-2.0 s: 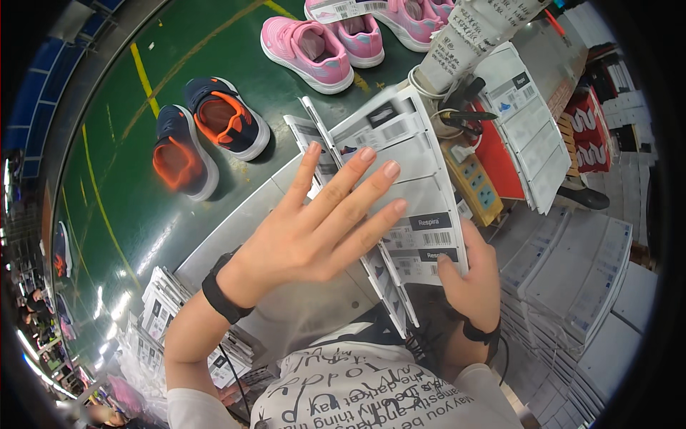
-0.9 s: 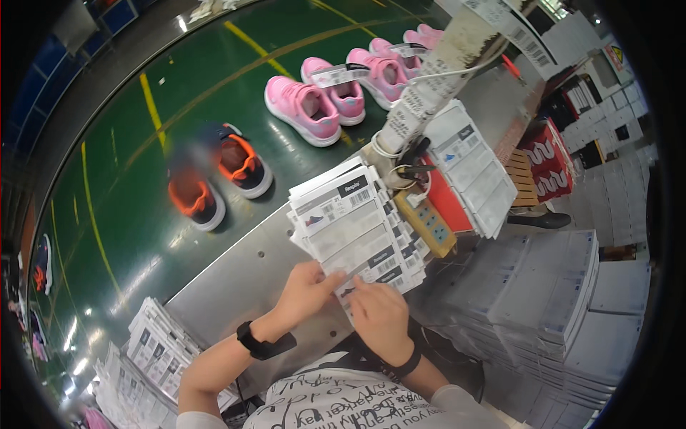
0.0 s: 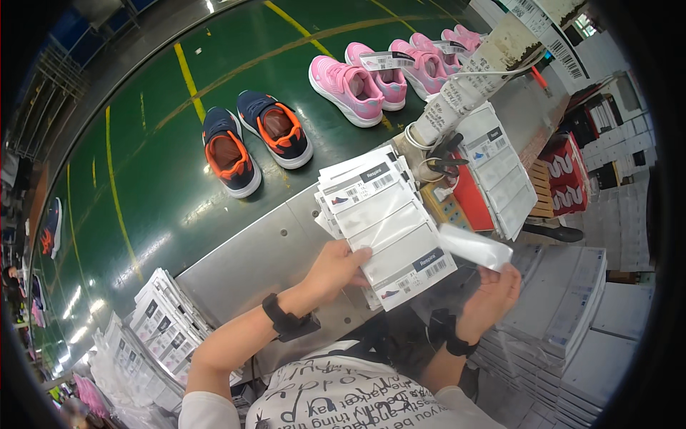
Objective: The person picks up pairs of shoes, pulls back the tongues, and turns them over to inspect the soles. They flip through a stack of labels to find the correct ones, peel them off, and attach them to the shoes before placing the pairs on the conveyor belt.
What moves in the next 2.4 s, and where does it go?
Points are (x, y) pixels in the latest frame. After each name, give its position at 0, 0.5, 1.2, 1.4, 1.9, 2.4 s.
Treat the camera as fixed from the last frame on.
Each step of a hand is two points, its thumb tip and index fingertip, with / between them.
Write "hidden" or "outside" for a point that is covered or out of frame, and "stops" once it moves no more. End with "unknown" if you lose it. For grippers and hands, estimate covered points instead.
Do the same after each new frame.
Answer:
barcode shoe label: (475, 248) (344, 260) (307, 109) (313, 104) (322, 90) (245, 145)
navy and orange left sneaker: (229, 152) (229, 152) (229, 152) (229, 152) (262, 137) (206, 189)
navy and orange right sneaker: (274, 129) (274, 129) (274, 129) (274, 129) (290, 109) (229, 162)
left hand: (369, 247)/(374, 251) (301, 270)/(331, 283) (224, 217)/(273, 214) (273, 219)/(297, 222) (301, 196)/(318, 196) (305, 213)/(316, 216)
right hand: (506, 266)/(500, 265) (316, 319)/(338, 280) (308, 113)/(330, 95) (323, 103)/(327, 85) (335, 98)/(331, 104) (271, 112)/(272, 103)

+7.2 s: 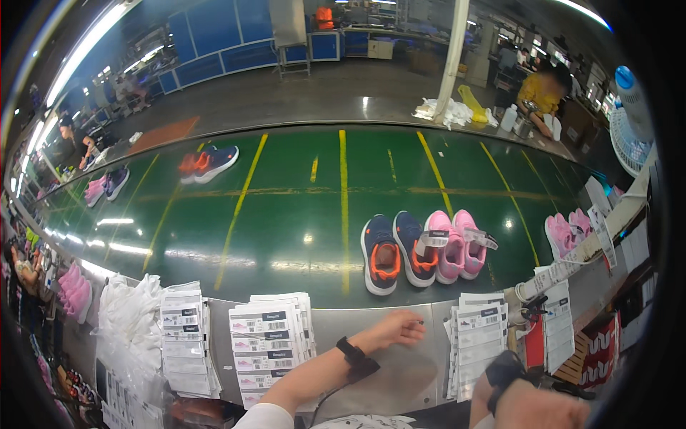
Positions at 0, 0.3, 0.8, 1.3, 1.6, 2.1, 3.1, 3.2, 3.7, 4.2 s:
barcode shoe label: (432, 241) (432, 241) (421, 244) (440, 234) (432, 242) (449, 242) stops
navy and orange left sneaker: (199, 160) (199, 160) (199, 160) (199, 160) (199, 160) (199, 160) (199, 160) (199, 160) (233, 215) (379, 335)
navy and orange right sneaker: (213, 164) (213, 164) (213, 164) (213, 164) (213, 164) (213, 164) (230, 170) (227, 170) (254, 216) (409, 353)
left hand: (417, 315)/(421, 321) (411, 316)/(413, 321) (383, 289)/(384, 288) (379, 286)/(379, 283) (386, 284)/(391, 273) (217, 197)/(205, 170) (214, 195)/(209, 170) (209, 199)/(204, 175) (236, 233)/(230, 234) (381, 420)/(381, 405)

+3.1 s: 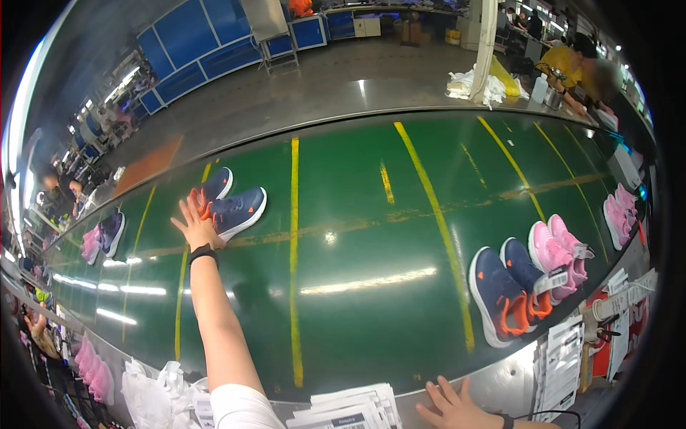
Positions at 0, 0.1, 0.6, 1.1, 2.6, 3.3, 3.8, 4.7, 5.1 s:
stack of label sheets with navy shoe pictures: (560, 370) (560, 370) (560, 370) (560, 370) (560, 370) (560, 370) (560, 370) (560, 370) (573, 359)
navy and orange left sneaker: (213, 188) (213, 188) (258, 291) outside outside outside outside (453, 305) (489, 315)
navy and orange right sneaker: (235, 213) (231, 212) (302, 323) (505, 410) outside outside (529, 412) (533, 319) (533, 319)
left hand: (220, 239)/(206, 206) (215, 246)/(202, 213) (268, 313)/(258, 311) outside (490, 421)/(489, 422) outside/(484, 422) outside/(494, 400) (451, 323)/(437, 295) (532, 367)/(549, 343)
right hand: outside/(421, 407) outside/(419, 410) outside/(416, 399) outside/(522, 400) (508, 412)/(506, 414) (521, 428)/(512, 409) (538, 401)/(537, 374) (505, 362)/(507, 342) (541, 365)/(550, 352)

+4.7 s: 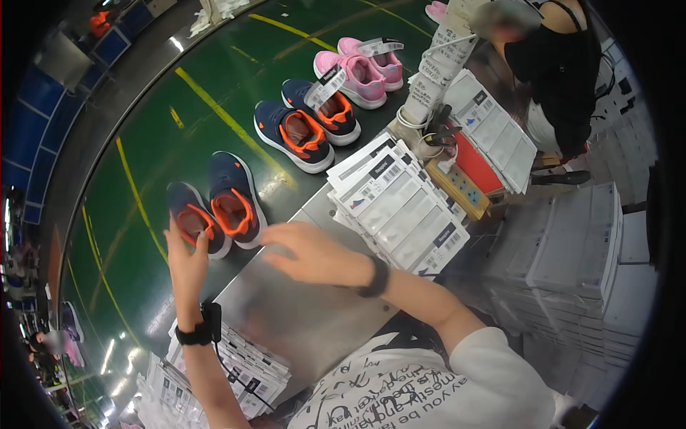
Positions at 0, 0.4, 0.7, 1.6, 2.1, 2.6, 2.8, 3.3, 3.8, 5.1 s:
stack of label sheets with navy shoe pictures: (397, 209) (413, 199) (416, 206) (406, 214) (387, 229) stops
barcode shoe label: (372, 182) (372, 182) (380, 177) (397, 162) (360, 244) (248, 293) (286, 147) (267, 153) (205, 203) (227, 194)
navy and orange right sneaker: (236, 199) (236, 199) (236, 199) (236, 199) (236, 199) (236, 199) (236, 199) (236, 199) (236, 199) (211, 213)
left hand: (204, 234)/(185, 219) (342, 232)/(343, 197) (348, 225)/(346, 186) (373, 218)/(342, 165) (355, 293)/(337, 213) (184, 328)/(252, 288) (215, 249)/(251, 238) (239, 245)/(247, 242) (222, 251)/(230, 247) (222, 224)/(219, 223)
right hand: (266, 246)/(263, 224) (363, 223)/(366, 204) (357, 218)/(362, 212) (437, 160)/(437, 164) (347, 293)/(356, 268) (278, 265)/(288, 242) (282, 150)/(291, 142) (262, 161)/(290, 126) (222, 212)/(231, 198) (247, 215)/(245, 221)

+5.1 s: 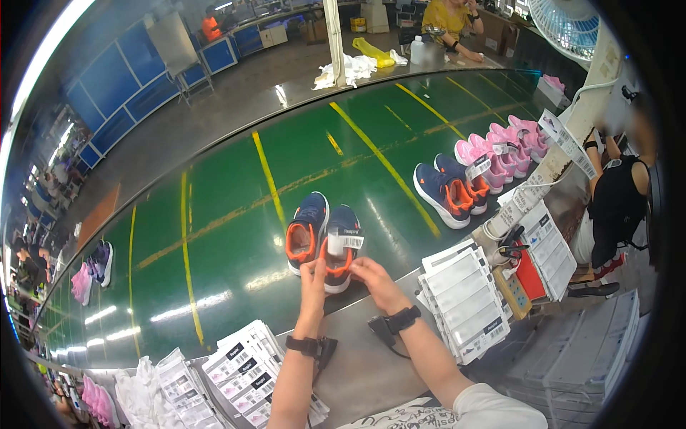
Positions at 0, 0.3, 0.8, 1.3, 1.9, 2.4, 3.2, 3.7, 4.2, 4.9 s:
barcode shoe label: (345, 240) (330, 250) (343, 289) (370, 277) (358, 256) (418, 210) (389, 217) stops
navy and orange left sneaker: (307, 232) (307, 232) (307, 232) (307, 232) (307, 232) (307, 232) (333, 228) (316, 279) (321, 279) (316, 334)
navy and orange right sneaker: (340, 250) (358, 266) (355, 300) (337, 282) (318, 285) (382, 221) (375, 224) stops
left hand: (330, 262)/(320, 261) (319, 275)/(328, 265) (325, 281)/(367, 284) (326, 287)/(339, 273) (319, 289)/(310, 268) (308, 273)/(295, 261) (306, 269)/(309, 267) (322, 271)/(329, 260) (311, 277)/(310, 256) (295, 331)/(273, 297)
right hand: (358, 263)/(353, 267) (378, 249)/(390, 241) (380, 260)/(372, 247) (394, 252)/(361, 258) (350, 304)/(356, 259) (393, 237)/(415, 226) (337, 254)/(341, 242) (344, 310)/(356, 282) (347, 319)/(355, 305) (392, 335)/(407, 330)

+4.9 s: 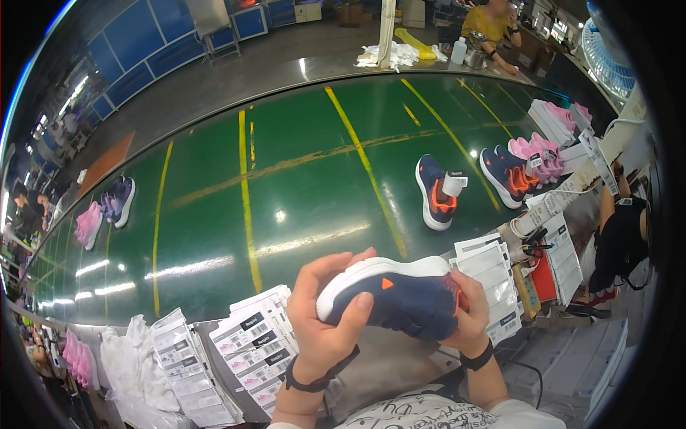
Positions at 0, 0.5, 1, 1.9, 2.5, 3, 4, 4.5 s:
navy and orange left sneaker: (392, 298) (381, 318) (386, 248) (417, 200) (433, 189) (441, 195) stops
left hand: (367, 294)/(344, 255) (355, 329)/(313, 270) (353, 256)/(328, 236) (361, 266)/(354, 259) (378, 255)/(372, 250) (247, 361)/(215, 326) (169, 372)/(166, 348) (168, 394)/(160, 367)
right hand: (431, 314)/(447, 309) (437, 318)/(452, 291) (420, 286)/(431, 274) (423, 235)/(434, 217) (440, 223)/(453, 199) (400, 258)/(397, 238) (199, 373)/(208, 365) (212, 381)/(205, 352)

